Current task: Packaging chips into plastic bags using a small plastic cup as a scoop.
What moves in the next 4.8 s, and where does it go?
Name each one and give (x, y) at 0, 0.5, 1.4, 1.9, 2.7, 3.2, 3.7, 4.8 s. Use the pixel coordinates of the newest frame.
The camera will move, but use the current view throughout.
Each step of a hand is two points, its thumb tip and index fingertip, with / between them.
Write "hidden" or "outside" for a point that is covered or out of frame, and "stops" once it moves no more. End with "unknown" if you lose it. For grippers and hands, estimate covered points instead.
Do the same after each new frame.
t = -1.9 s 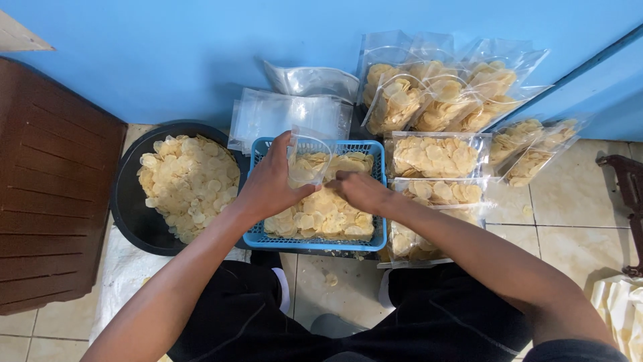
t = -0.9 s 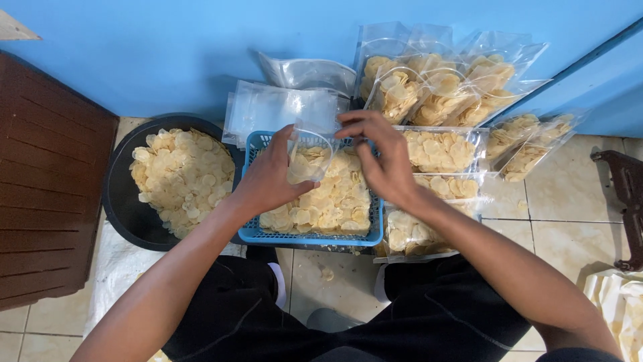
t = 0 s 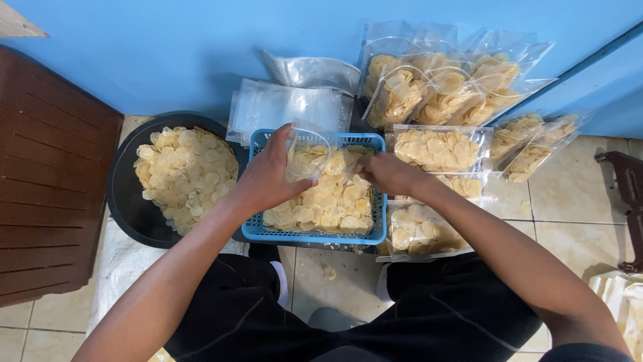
clear plastic zip pouch: (307, 158) (317, 159) (301, 146) (295, 144) (299, 151) (312, 161) stops
pinch of pale round chips: hidden hidden hidden hidden hidden hidden (365, 167) (357, 134)
left hand: (312, 181)/(294, 123) (318, 185)/(305, 125) (305, 169)/(282, 116) (303, 166)/(276, 113) (303, 177)/(283, 119) (312, 187)/(298, 127) (310, 187)/(299, 129) (312, 190)/(303, 129)
right hand: (363, 173)/(358, 171) (362, 135)/(363, 118) (341, 223)/(308, 211) (327, 211)/(304, 203) (381, 150)/(369, 143) (362, 187)/(357, 175) (367, 166)/(367, 163) (357, 138)/(359, 119)

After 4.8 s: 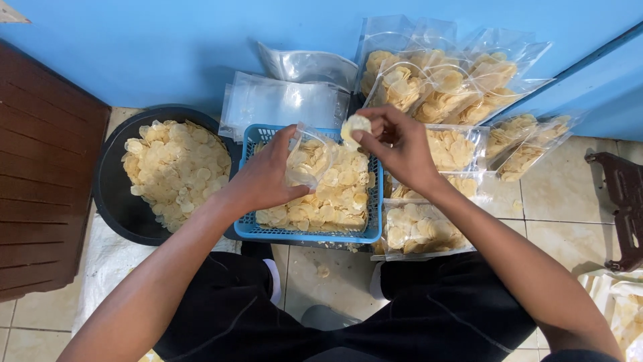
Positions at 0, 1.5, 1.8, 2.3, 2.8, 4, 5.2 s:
right hand: (355, 135)/(357, 115) (366, 166)/(359, 154) (357, 168)/(345, 161) (354, 183)/(352, 177) (360, 133)/(356, 125) (357, 172)/(354, 161) (357, 142)/(354, 128)

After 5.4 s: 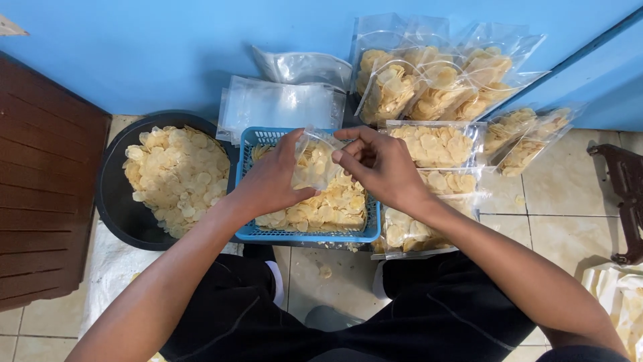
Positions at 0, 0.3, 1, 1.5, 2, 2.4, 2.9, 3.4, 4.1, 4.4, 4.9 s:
pinch of pale round chips: hidden hidden hidden hidden (349, 177) (355, 130) hidden hidden hidden hidden hidden
right hand: (339, 154)/(336, 136) (360, 124)/(354, 114) (356, 179)/(345, 166) (347, 187)/(340, 168) (351, 181)/(350, 169) (356, 128)/(355, 132) (340, 146)/(330, 134) (358, 161)/(358, 157) (358, 166)/(361, 161) (365, 151)/(356, 142) (362, 149)/(351, 144)

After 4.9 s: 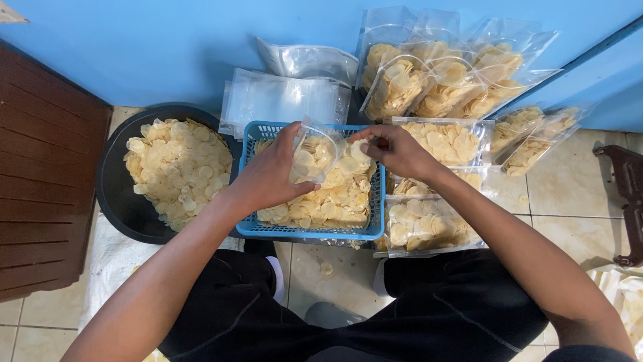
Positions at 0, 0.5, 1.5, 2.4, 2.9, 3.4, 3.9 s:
pinch of pale round chips: (359, 151) (351, 133) hidden hidden hidden hidden hidden
left hand: (314, 186)/(302, 123) (316, 186)/(304, 124) (316, 188)/(305, 126) (318, 186)/(307, 124) (328, 195)/(307, 122) (318, 177)/(301, 109) (306, 173)/(292, 114)
right hand: (366, 146)/(355, 140) (359, 134)/(359, 129) (356, 168)/(354, 159) (349, 138)/(337, 131) (350, 143)/(345, 132) (372, 118)/(362, 112) (336, 187)/(318, 180)

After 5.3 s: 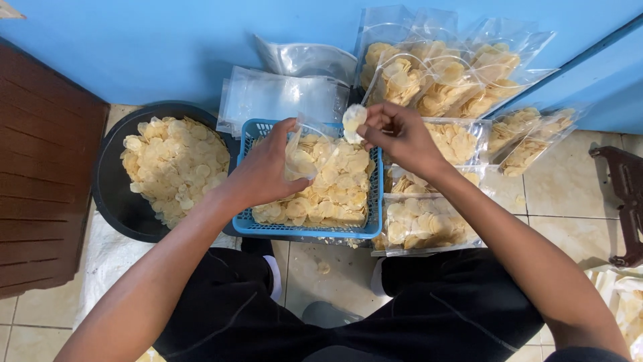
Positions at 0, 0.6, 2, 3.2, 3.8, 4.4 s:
pinch of pale round chips: (354, 123) (326, 156) hidden hidden hidden hidden
right hand: (362, 130)/(360, 122) (349, 138)/(335, 116) (346, 185)/(346, 184) (336, 127)/(351, 154) (358, 163)/(354, 147) (356, 180)/(350, 175)

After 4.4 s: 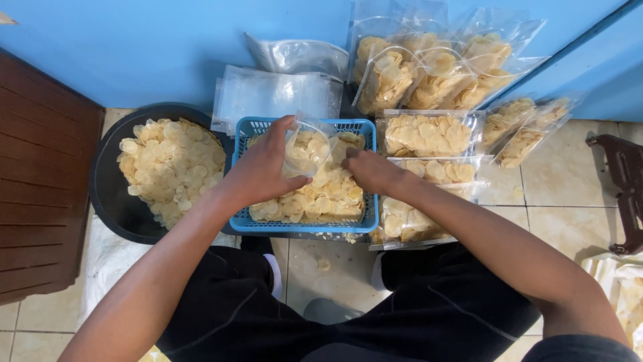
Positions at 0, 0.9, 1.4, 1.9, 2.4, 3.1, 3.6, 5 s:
right hand: (353, 176)/(347, 171) (329, 155)/(327, 119) (362, 178)/(355, 163) (359, 156)/(354, 153) (357, 112)/(354, 114) (346, 151)/(342, 154) (351, 165)/(346, 167) (357, 200)/(344, 180)

